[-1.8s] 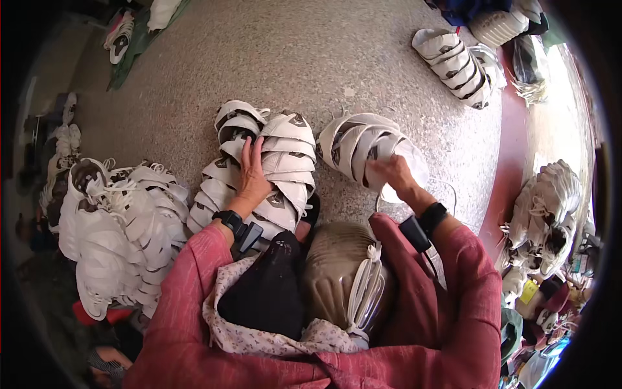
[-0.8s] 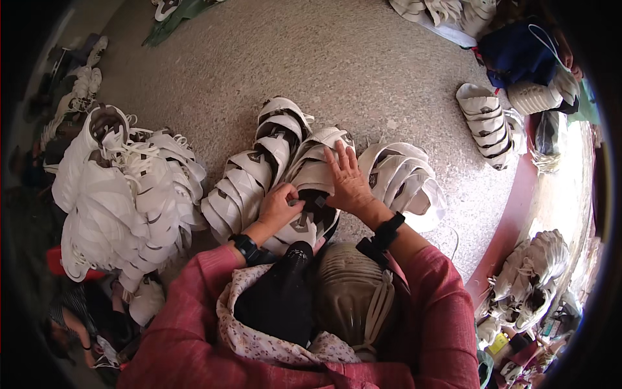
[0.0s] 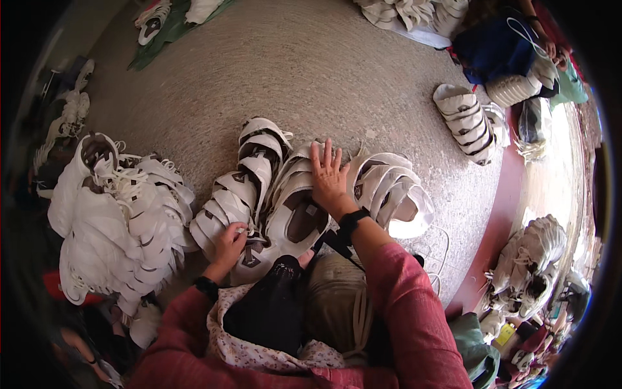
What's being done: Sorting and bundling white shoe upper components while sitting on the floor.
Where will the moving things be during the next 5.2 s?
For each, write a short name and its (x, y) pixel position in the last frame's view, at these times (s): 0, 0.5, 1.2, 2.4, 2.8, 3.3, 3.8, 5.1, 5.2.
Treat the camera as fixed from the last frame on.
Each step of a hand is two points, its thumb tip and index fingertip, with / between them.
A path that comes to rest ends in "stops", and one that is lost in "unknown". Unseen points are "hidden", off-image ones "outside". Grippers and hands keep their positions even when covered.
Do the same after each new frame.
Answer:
long stack of nested white shoe uppers: (294, 199) (306, 185) (286, 160) (282, 122) (301, 139) (326, 166) (327, 163) (316, 142) (316, 154)
left hand: (244, 234)/(245, 228) (292, 203)/(290, 156) (264, 193)/(252, 171) (262, 138)/(250, 121) (277, 147)/(267, 125) (302, 161)/(301, 140) (304, 162)/(304, 143) (278, 141)/(280, 122) (284, 153)/(286, 134)
right hand: (318, 184)/(316, 145) (319, 192)/(326, 157) (310, 204)/(322, 163) (295, 219)/(289, 215) (327, 200)/(317, 203) (334, 250)/(341, 236) (322, 231)/(333, 222) (327, 188)/(324, 194) (328, 196)/(325, 202)

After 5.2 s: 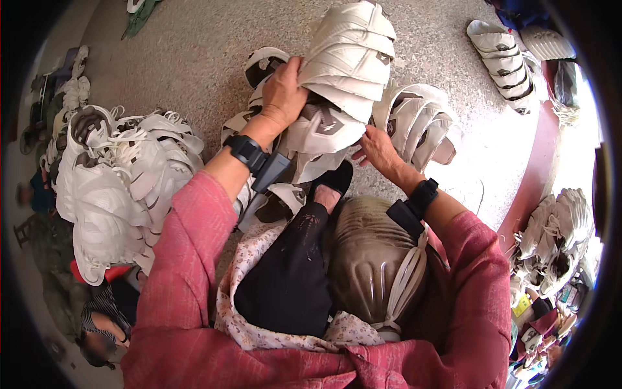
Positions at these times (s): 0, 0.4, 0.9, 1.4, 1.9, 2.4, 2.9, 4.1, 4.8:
long stack of nested white shoe uppers: (340, 83) (362, 72) (339, 110) (342, 113) (334, 115) (340, 115) stops
short stack of nested white shoe uppers: (418, 124) (418, 124) (418, 124) (418, 124) (418, 124) (418, 124) (418, 124) (418, 124) (432, 122)
single white shoe upper: (279, 202) (279, 202) (264, 196) (249, 189) (232, 182) (246, 183) (196, 131) (330, 177) (332, 175)
left hand: (301, 82)/(301, 61) (333, 59)/(321, 46) (320, 106)/(302, 96) (266, 208)/(278, 184) (214, 186)/(215, 171) (228, 160)/(228, 143) (161, 170)/(164, 127) (300, 179)/(298, 184) (304, 141)/(297, 132)
right hand: (356, 131)/(352, 137) (367, 140)/(365, 150) (362, 141)/(366, 162) (364, 152)/(367, 160) (367, 135)/(374, 159) (374, 131)/(380, 157) (372, 140)/(374, 156) (370, 148)/(366, 154) (403, 145)/(414, 133)

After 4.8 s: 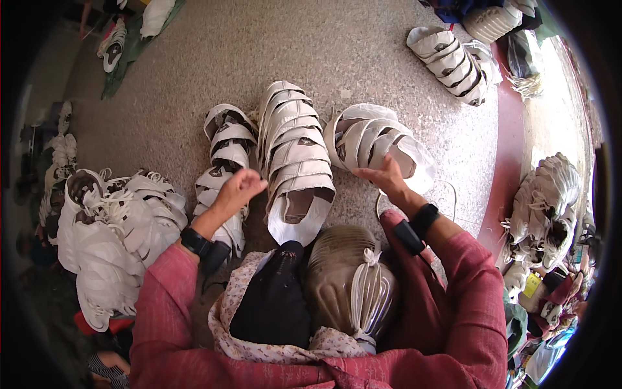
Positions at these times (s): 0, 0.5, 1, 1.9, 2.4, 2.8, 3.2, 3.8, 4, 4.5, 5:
long stack of nested white shoe uppers: (294, 158) (298, 156) (298, 158) (345, 175) (366, 157) (346, 166) (345, 160) (358, 140) (360, 144) stops
short stack of nested white shoe uppers: (377, 143) (381, 145) (382, 143) (391, 34) (286, 118) (291, 110) stops
white shoelace: (453, 194) (453, 194) (453, 194) (453, 194) (453, 194) (453, 194) (453, 194) (453, 194) (453, 194) (455, 217) (465, 190)
left hand: (266, 186)/(260, 179) (298, 151)/(261, 123) (291, 155)/(262, 127) (349, 190)/(338, 139) (351, 198)/(356, 167) (329, 196)/(321, 139) (321, 171)/(311, 138) (342, 164)/(320, 133) (344, 165)/(324, 136) (339, 164)/(320, 137) (345, 169)/(327, 145)
right hand: (357, 171)/(368, 157) (339, 161)/(359, 148) (342, 161)/(359, 146) (430, 23)/(404, 20) (298, 93)/(294, 101) (368, 159)/(372, 169) (347, 207)/(352, 206) (445, 173)/(445, 168) (468, 219)/(465, 217) (438, 231)/(436, 234) (435, 191)/(427, 191)

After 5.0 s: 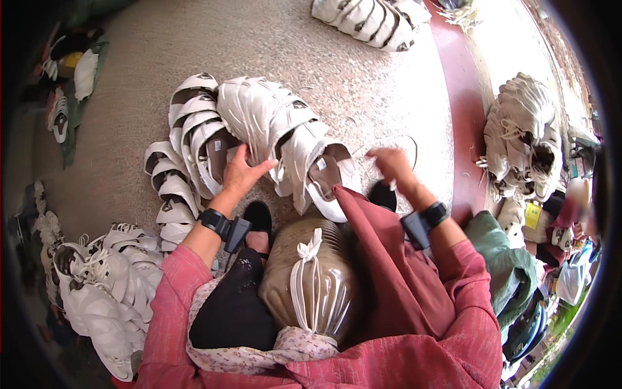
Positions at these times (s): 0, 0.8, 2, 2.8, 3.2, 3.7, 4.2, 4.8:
long stack of nested white shoe uppers: (284, 136) (273, 133) (288, 134) (285, 135) (281, 134) (281, 134) (281, 136) (307, 151)
white shoelace: (403, 144) (351, 144) (376, 143) (369, 140) (367, 137) (366, 138) (364, 140) (363, 143)
left hand: (272, 165)/(251, 148) (293, 128)/(293, 118) (295, 129)/(292, 124) (295, 156)/(299, 159) (292, 138)/(292, 131) (287, 138)/(276, 111) (289, 121)/(285, 118) (296, 161)/(306, 154)
right hand: (375, 154)/(367, 157) (315, 161)/(312, 163) (329, 144)/(321, 144) (318, 152)/(307, 152) (317, 141)/(306, 145) (314, 137)/(301, 141) (317, 134)/(300, 139) (319, 168)/(312, 168)

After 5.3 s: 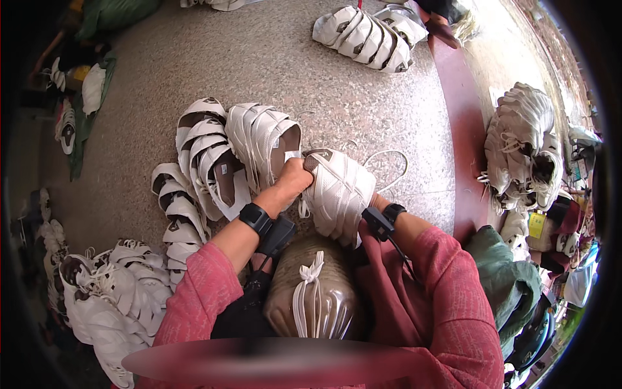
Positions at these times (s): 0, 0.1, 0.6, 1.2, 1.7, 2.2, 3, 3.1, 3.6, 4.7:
long stack of nested white shoe uppers: (321, 177) (323, 176) (293, 167) (286, 171) (287, 175) (287, 175) (295, 165) (297, 168) (303, 176) (293, 166)
white shoelace: (367, 170) (369, 169) (311, 143) (267, 127) (278, 137) (295, 133) (289, 150) (287, 153) (293, 156) (278, 143)
left hand: (311, 175)/(316, 169) (310, 168)/(314, 163) (295, 144)/(293, 145) (232, 117)/(231, 117) (259, 115)/(261, 113) (289, 142)/(292, 141) (246, 135)/(251, 132) (254, 143)/(262, 142) (275, 165)/(281, 163) (250, 143)/(256, 140)
right hand: (343, 186)/(333, 187) (347, 184)/(337, 185) (330, 145)/(324, 129) (295, 170)/(296, 149) (315, 148)/(314, 123) (296, 114)/(289, 129) (296, 141)/(286, 139) (297, 147)/(287, 145) (290, 164)/(280, 160) (292, 168)/(283, 152)

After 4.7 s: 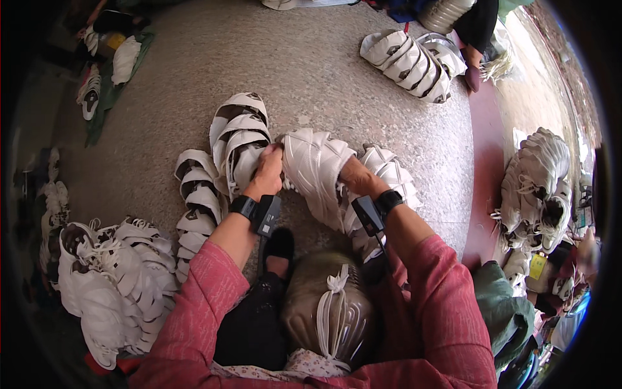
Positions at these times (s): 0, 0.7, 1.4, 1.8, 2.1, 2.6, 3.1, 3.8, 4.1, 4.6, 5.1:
long stack of nested white shoe uppers: (330, 177) (344, 185) (361, 195) (358, 194) (357, 195) (358, 194) (359, 196) (355, 194) (351, 193) (356, 183) (356, 183)
short stack of nested white shoe uppers: (239, 139) (239, 139) (239, 139) (239, 139) (239, 139) (239, 139) (239, 139) (239, 139) (239, 139) (240, 154) (253, 159)
white shoelace: (313, 151) (321, 148) (350, 161) (350, 162) (349, 162) (351, 163) (339, 155) (304, 159) (289, 161) (267, 162) (298, 163)
left hand: (284, 146)/(289, 144) (287, 141)/(291, 140) (314, 144)/(317, 147) (312, 145)/(316, 147) (310, 146)/(315, 148) (311, 146)/(315, 147) (311, 147)/(315, 148) (300, 162)/(302, 163) (275, 161)/(281, 161) (227, 153)/(225, 148) (248, 151)/(256, 157)
right hand: (324, 179)/(318, 161) (354, 175)/(366, 161) (415, 224)/(410, 193) (406, 218)/(407, 195) (406, 216)/(406, 197) (413, 209)/(411, 190) (381, 163)/(381, 152) (306, 181)/(302, 146) (304, 170)/(302, 159) (269, 172)/(272, 173) (285, 165)/(276, 167)

